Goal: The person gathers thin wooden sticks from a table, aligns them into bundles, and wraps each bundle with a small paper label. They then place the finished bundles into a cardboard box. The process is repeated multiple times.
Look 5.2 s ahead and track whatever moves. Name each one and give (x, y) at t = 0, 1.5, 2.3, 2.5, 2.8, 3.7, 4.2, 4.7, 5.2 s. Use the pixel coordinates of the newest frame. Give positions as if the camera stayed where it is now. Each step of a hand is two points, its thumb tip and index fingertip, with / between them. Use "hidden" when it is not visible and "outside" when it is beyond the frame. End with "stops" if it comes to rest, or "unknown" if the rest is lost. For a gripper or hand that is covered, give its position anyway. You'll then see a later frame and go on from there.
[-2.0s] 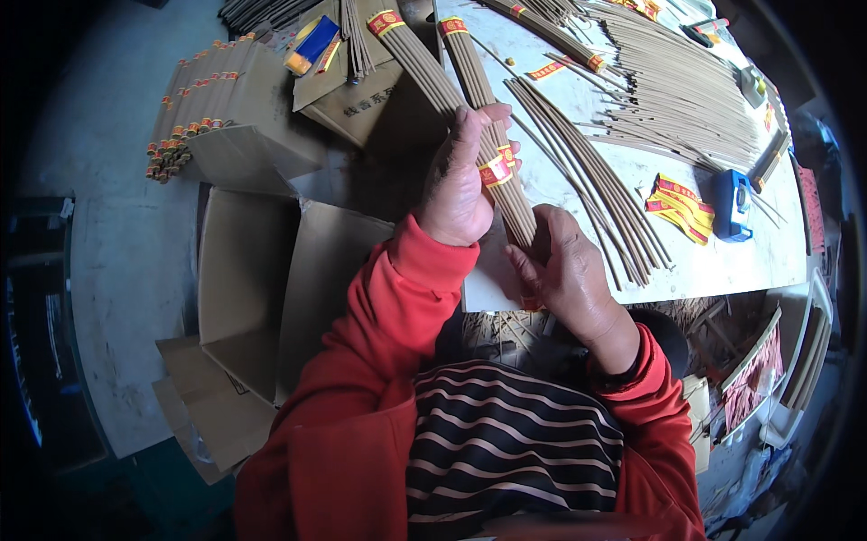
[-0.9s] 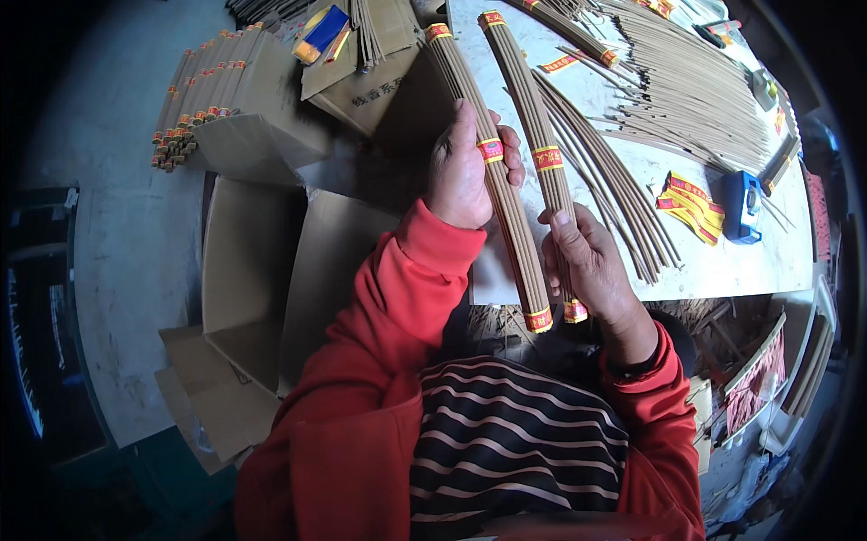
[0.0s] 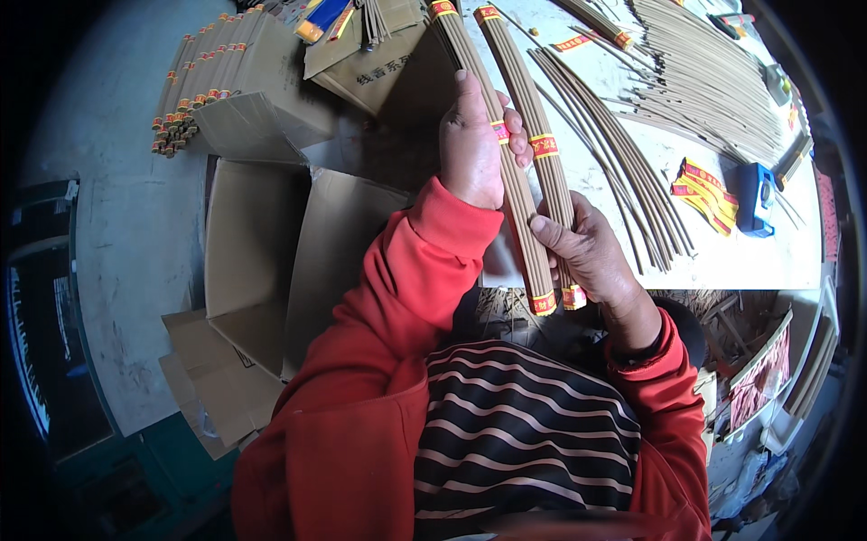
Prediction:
labeled bundle of incense sticks: (505, 146) (499, 144) (503, 141) (512, 146) (382, 115) (342, 230) hidden hidden hidden
labeled bundle of incense sticks: (545, 149) (550, 146) (540, 149) (540, 149) (413, 102) (343, 220) hidden hidden hidden
left hand: (451, 74)/(499, 104) (442, 74)/(503, 93) (451, 79)/(516, 80) (490, 80)/(536, 85) (366, 45)/(398, 43) (346, 247)/(340, 235) (366, 245)/(361, 236) (364, 238)/(359, 231) (305, 206)/(299, 204)
right hand: (536, 216)/(535, 207) (525, 228)/(533, 210) (553, 204)/(531, 206) (555, 205)/(533, 211) (566, 203)/(538, 196) (467, 225)/(476, 219) (467, 231)/(477, 227) (479, 241)/(488, 236) (628, 213)/(637, 202)

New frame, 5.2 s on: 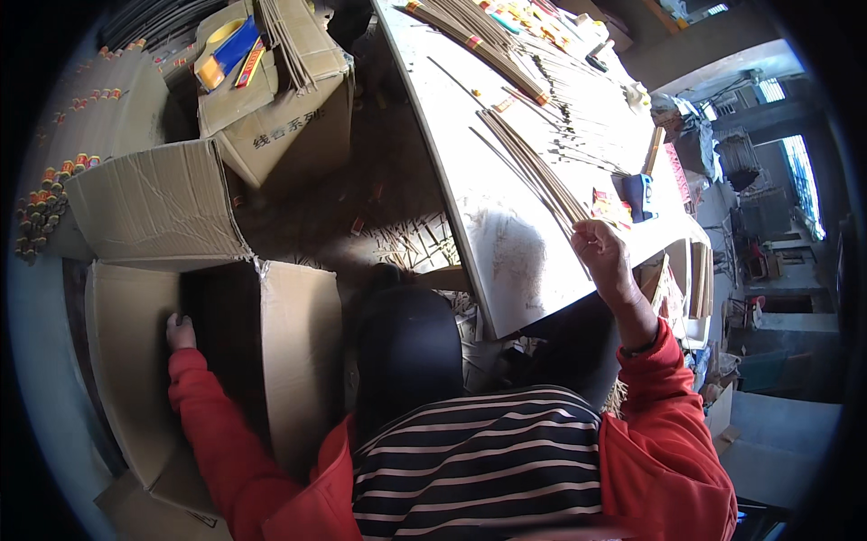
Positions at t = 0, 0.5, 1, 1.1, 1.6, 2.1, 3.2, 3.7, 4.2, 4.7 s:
bunch of thin wooden sticks: (539, 176) (532, 177) (515, 174) (515, 176) (525, 177) (537, 210) (504, 195) stops
left hand: (183, 314)/(173, 312) (154, 258)/(136, 233) (532, 184)/(523, 191) (531, 184)/(525, 193) (537, 182)/(542, 183) (524, 168)/(531, 175) (505, 158)/(508, 167) stops
right hand: (574, 239)/(575, 228) (560, 233)/(576, 200) (550, 222)/(554, 207) (549, 222)/(555, 204) (559, 213)/(559, 205) (565, 232)/(556, 223) (563, 94)/(554, 86) (601, 135)/(586, 109) (599, 121)/(591, 116) (603, 116)/(596, 107)

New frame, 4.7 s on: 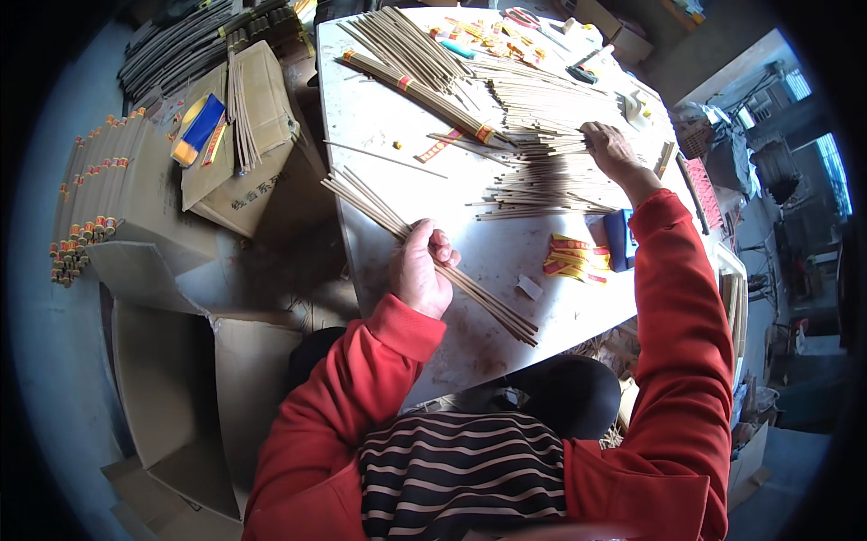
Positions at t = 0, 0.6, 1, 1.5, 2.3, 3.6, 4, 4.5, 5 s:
bunch of thin wooden sticks: (431, 257) (410, 232) (471, 215) (532, 227) (421, 194) (423, 344) (404, 329) (498, 270) (448, 257)
thick handful of wooden sticks: (576, 138) (668, 72) (587, 271) hidden hidden hidden hidden hidden hidden
left hand: (430, 221)/(431, 231) (410, 189)/(424, 200) (503, 218)/(506, 217) (515, 240)/(521, 208) (482, 229)/(464, 185) (414, 280)/(430, 256) (404, 290)/(399, 281) (552, 337)/(545, 272) (534, 301)/(516, 270)
right hand: (590, 142)/(581, 132) (638, 28)/(635, 38) (537, 225)/(526, 214) (501, 260)/(495, 230) (450, 288)/(467, 237) (444, 428)/(431, 396) (442, 426)/(440, 401) (438, 326)/(441, 281) (432, 335)/(445, 310)

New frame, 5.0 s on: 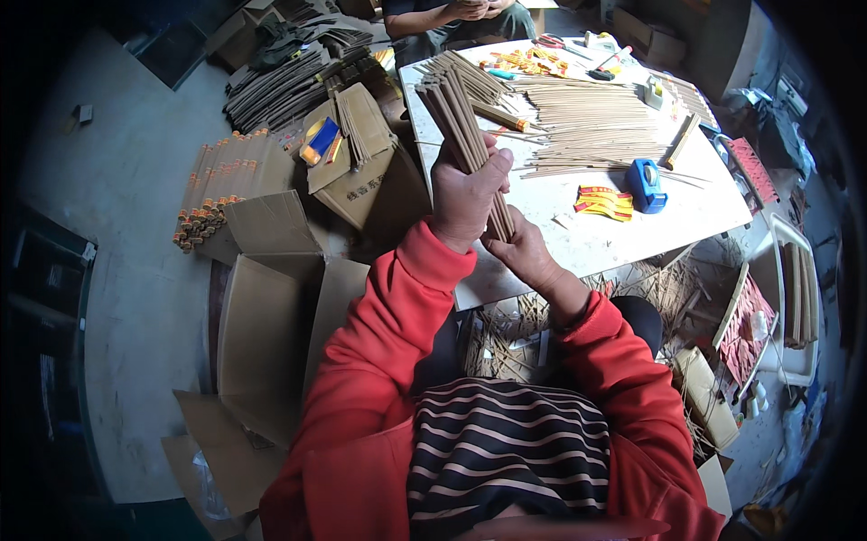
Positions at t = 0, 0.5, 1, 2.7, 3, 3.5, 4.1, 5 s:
bunch of thin wooden sticks: (474, 162) (471, 244) (467, 248) (452, 261) (451, 264) (462, 273) (457, 286) (458, 283)
left hand: (506, 155)/(493, 142) (459, 171)/(457, 187) (456, 178)/(455, 195) (439, 207)/(439, 229) (443, 212)/(440, 235) (459, 225)/(462, 237) (447, 227)/(446, 249) (450, 234)/(450, 255)
right hand: (483, 240)/(493, 226) (481, 312)/(485, 304) (478, 312)/(484, 304) (473, 330)/(482, 327) (470, 329)/(479, 327) (478, 338)/(489, 339) (463, 347)/(470, 347) (466, 338)/(481, 329)

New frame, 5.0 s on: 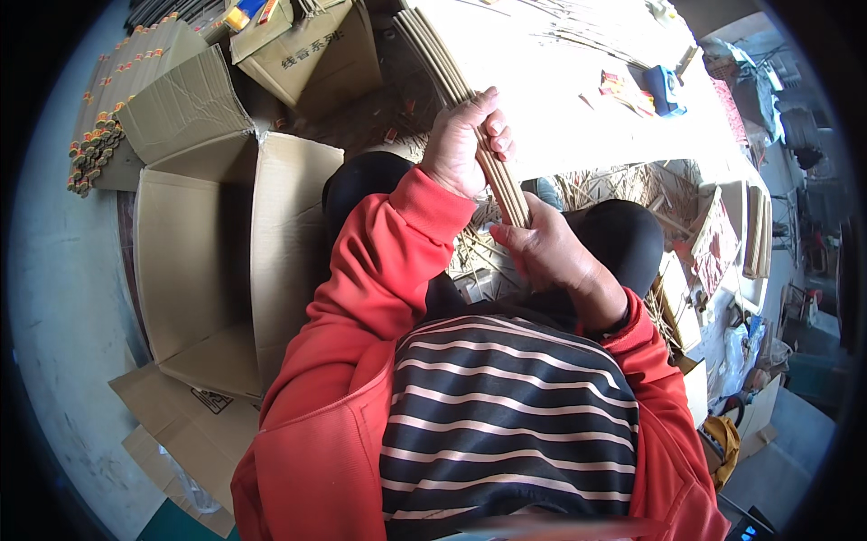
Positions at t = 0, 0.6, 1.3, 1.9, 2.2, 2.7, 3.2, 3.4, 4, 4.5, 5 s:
bunch of thin wooden sticks: (488, 156) (468, 135) (455, 128) (467, 132) (458, 130) (459, 129) (457, 126) (452, 123) (460, 125) (464, 141) (472, 133)
single thin wooden stick: hidden hidden hidden hidden hidden hidden hidden (613, 233) (680, 348) (690, 347) (715, 343)
left hand: (490, 88)/(484, 116) (466, 79)/(470, 112) (431, 66)/(437, 93) (452, 71)/(451, 94) (447, 70)/(447, 90) (445, 71)/(449, 91) (432, 65)/(441, 90) (421, 62)/(432, 91) (448, 71)/(445, 93) (436, 70)/(428, 97) (461, 74)/(453, 97)
right hand: (494, 230)/(505, 216) (516, 208)/(527, 204) (679, 289)/(680, 282) (641, 262)/(645, 254) (549, 225)/(550, 214) (551, 220)/(555, 211) (588, 243)/(591, 236) (659, 280)/(657, 268) (694, 362)/(693, 359) (710, 363)/(711, 359) (742, 328)/(739, 324)

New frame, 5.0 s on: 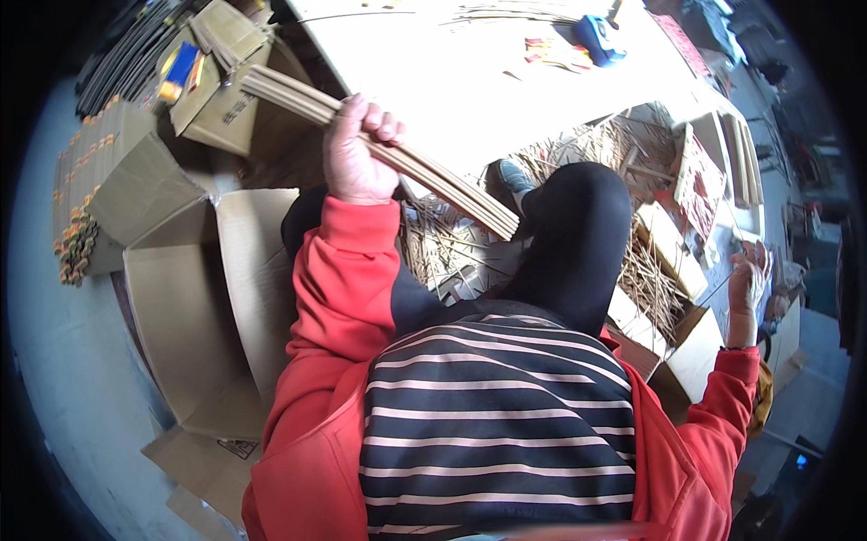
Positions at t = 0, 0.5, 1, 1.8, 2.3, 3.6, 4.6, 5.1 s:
bunch of thin wooden sticks: (386, 149) (400, 157) (406, 163) (410, 168) (407, 169) (386, 160) (369, 150) (368, 148)
left hand: (358, 96)/(358, 120) (372, 96)/(381, 121) (384, 98)/(386, 117) (389, 96)/(390, 113) (381, 96)/(383, 107) (362, 94)/(361, 121) (338, 96)/(340, 114) (338, 95)/(339, 111)
right hand: (743, 265)/(739, 260) (446, 223)/(435, 223) (434, 236)/(449, 236) (435, 242)/(449, 238) (423, 235)/(437, 236) (441, 229)/(442, 218) (468, 213)/(479, 206) (476, 202)/(482, 198)

